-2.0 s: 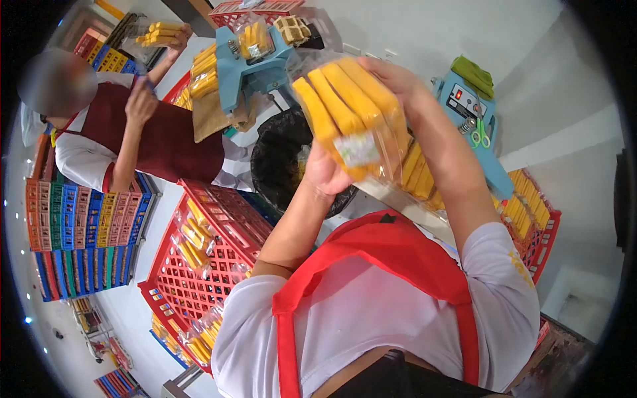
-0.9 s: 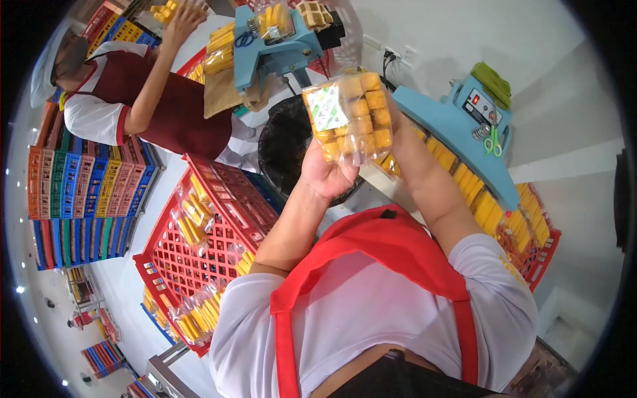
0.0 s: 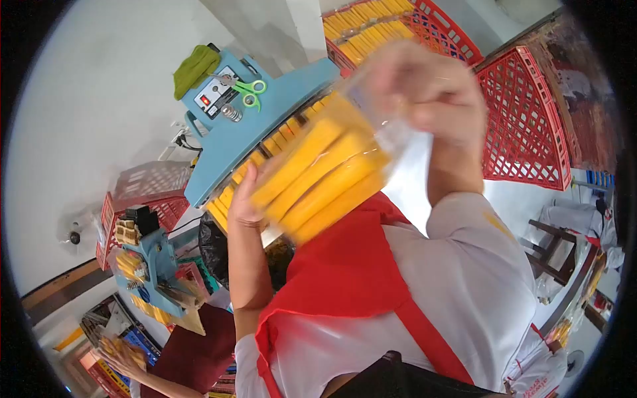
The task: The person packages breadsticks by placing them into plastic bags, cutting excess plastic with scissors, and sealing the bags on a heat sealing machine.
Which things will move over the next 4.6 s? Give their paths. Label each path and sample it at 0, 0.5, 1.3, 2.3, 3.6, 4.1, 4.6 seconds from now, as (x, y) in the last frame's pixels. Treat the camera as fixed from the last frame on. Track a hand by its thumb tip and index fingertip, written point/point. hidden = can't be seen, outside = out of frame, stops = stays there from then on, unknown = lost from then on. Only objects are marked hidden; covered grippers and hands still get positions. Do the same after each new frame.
clear bag of yellow breadsticks: (320, 171) (452, 83) (401, 89) (397, 65) hidden hidden hidden
clear bag of yellow breadsticks: (412, 60) (412, 60) (412, 60) (417, 32) (201, 287) stops
left hand: (238, 167)/(265, 155) (172, 214)/(180, 212) (174, 211)/(196, 210) (178, 220)/(197, 208) (182, 287)/(180, 255) (178, 285)/(176, 252) (178, 296)/(180, 272)
right hand: (407, 112)/(412, 119) (464, 66)/(465, 69) (406, 80)/(411, 88) (429, 20)/(433, 19) (143, 316)/(140, 314) (141, 329)/(138, 326) (195, 310)/(159, 304)

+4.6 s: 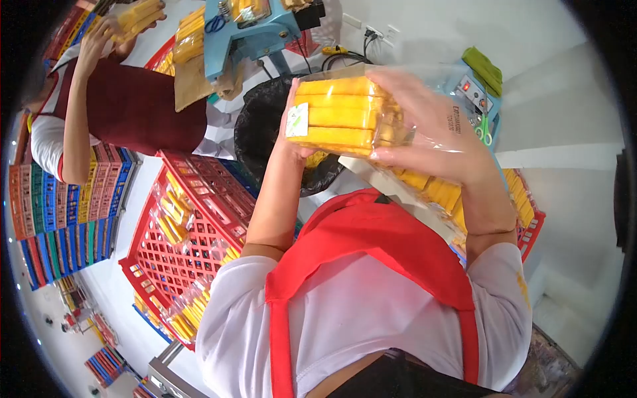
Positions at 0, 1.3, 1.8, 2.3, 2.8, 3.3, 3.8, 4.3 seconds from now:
clear bag of yellow breadsticks: (338, 115) (357, 109) (347, 118) (349, 86) (361, 96) (357, 80) (345, 72) (300, 78)
left hand: (294, 80)/(335, 84) (323, 104)/(346, 98) (299, 101)/(345, 92) (307, 82)/(342, 73) (366, 120)/(323, 48) (350, 104)/(308, 31) (312, 127)/(246, 71) (257, 111)/(287, 70)
right hand: (384, 144)/(376, 81) (385, 151)/(340, 101) (375, 150)/(350, 102) (387, 45)/(385, 46) (324, 47)/(330, 50) (381, 62)/(342, 62) (398, 63)/(353, 46) (369, 78)/(344, 73)

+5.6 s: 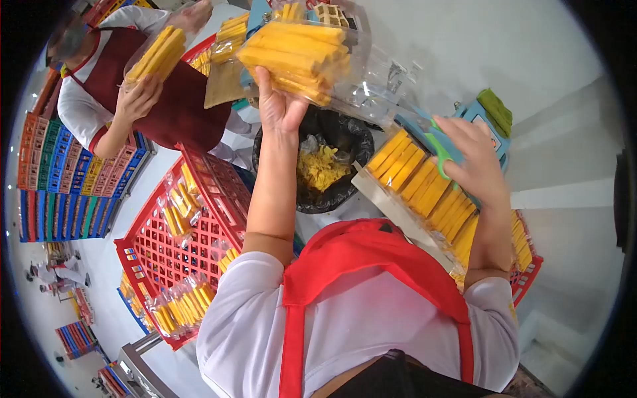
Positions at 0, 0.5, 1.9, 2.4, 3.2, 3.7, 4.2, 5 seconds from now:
clear bag of yellow breadsticks: (297, 62) (293, 69) (228, 103) (195, 129) (226, 115) (234, 103) (239, 92) (264, 89)
green-handled scissors: (430, 137) (387, 121) (325, 119) (315, 114) (403, 91) (413, 99) (319, 138) (316, 134)
left hand: (255, 68)/(277, 46) (255, 74)/(276, 55) (195, 125)/(210, 95) (174, 159)/(174, 129) (195, 136)/(210, 106) (214, 110)/(227, 87) (207, 112)/(227, 84) (221, 106)/(249, 76)
right hand: (449, 158)/(439, 120) (411, 139)/(393, 107) (360, 129)/(330, 109) (346, 120)/(342, 118) (432, 104)/(413, 77) (453, 129)/(424, 78) (378, 151)/(341, 118) (343, 151)/(326, 113)

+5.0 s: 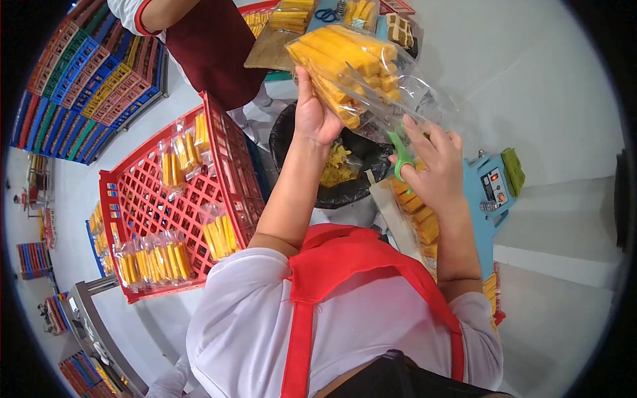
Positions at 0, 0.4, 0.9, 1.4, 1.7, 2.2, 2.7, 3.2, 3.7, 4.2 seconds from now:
clear bag of yellow breadsticks: (345, 72) (352, 73) (319, 69) (304, 70) (295, 71) (292, 70) (289, 69) (280, 73) (270, 77) (261, 81)
green-handled scissors: (394, 136) (397, 138) (408, 127) (400, 121) (375, 122) (373, 120) (379, 116) (370, 121) (360, 124) (371, 131)
left hand: (296, 68)/(334, 52) (303, 68)/(341, 53) (277, 71)/(308, 54) unknown
right hand: (403, 160)/(408, 122) (406, 155)/(406, 125) (425, 147)/(413, 117) (434, 139)/(411, 108) (403, 137)/(385, 105) (398, 136)/(381, 108) (405, 135)/(390, 106) (402, 130)/(378, 113) (383, 127)/(376, 120) (383, 138)/(381, 137)

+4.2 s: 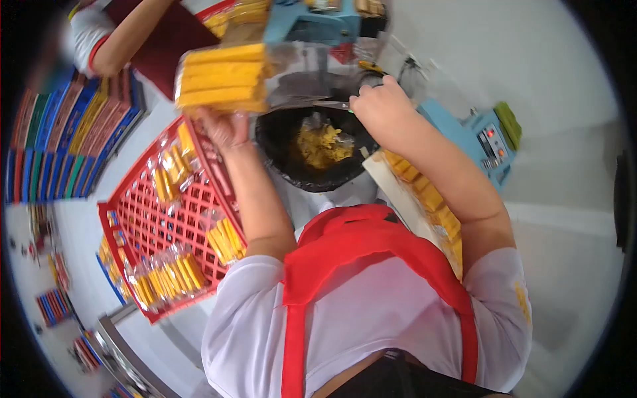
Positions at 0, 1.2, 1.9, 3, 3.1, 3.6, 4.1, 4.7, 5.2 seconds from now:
clear bag of yellow breadsticks: (226, 79) (297, 48) (364, 65) (426, 97) (417, 93) (395, 94) (393, 88) (398, 92) (411, 95)
green-handled scissors: (348, 105) (501, 152) (498, 170) stops
left hand: (197, 107)/(199, 76) (265, 61)/(271, 37) (346, 53)/(369, 44) (398, 112)/(430, 148) (383, 133)/(393, 112) (387, 98)/(384, 69) (406, 113)/(331, 41) (398, 134)/(364, 53) (408, 137)/(391, 72)
right hand: (364, 111)/(361, 110) (502, 167)/(502, 149) (493, 175)/(503, 169) (435, 104)/(411, 91) (433, 99)/(408, 85) (437, 98)/(406, 80) (452, 108)/(416, 90) (440, 105)/(417, 88) (449, 103)/(421, 86)

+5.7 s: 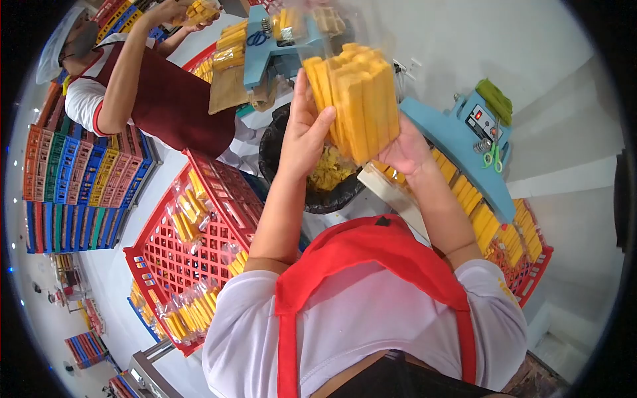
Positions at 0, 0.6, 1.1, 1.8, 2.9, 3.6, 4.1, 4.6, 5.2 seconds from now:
clear bag of yellow breadsticks: (353, 101) (370, 134) (325, 93) (338, 137) (346, 105) (338, 93) (346, 86) (345, 123) (331, 179)
left hand: (335, 110)/(316, 72) (361, 173)/(340, 90) (338, 152)/(302, 88) (300, 134)/(338, 122) (317, 127)/(373, 133) (329, 126)/(328, 83) (334, 149)/(276, 106) (291, 133)/(344, 135) (313, 167)/(329, 166)
right hand: (389, 102)/(360, 100) (402, 96)/(374, 97) (377, 109)/(370, 82) (340, 97)/(319, 111) (382, 88)/(345, 85) (378, 86)/(334, 76) (378, 82)/(331, 74) (381, 84)/(335, 84) (327, 151)/(321, 154)

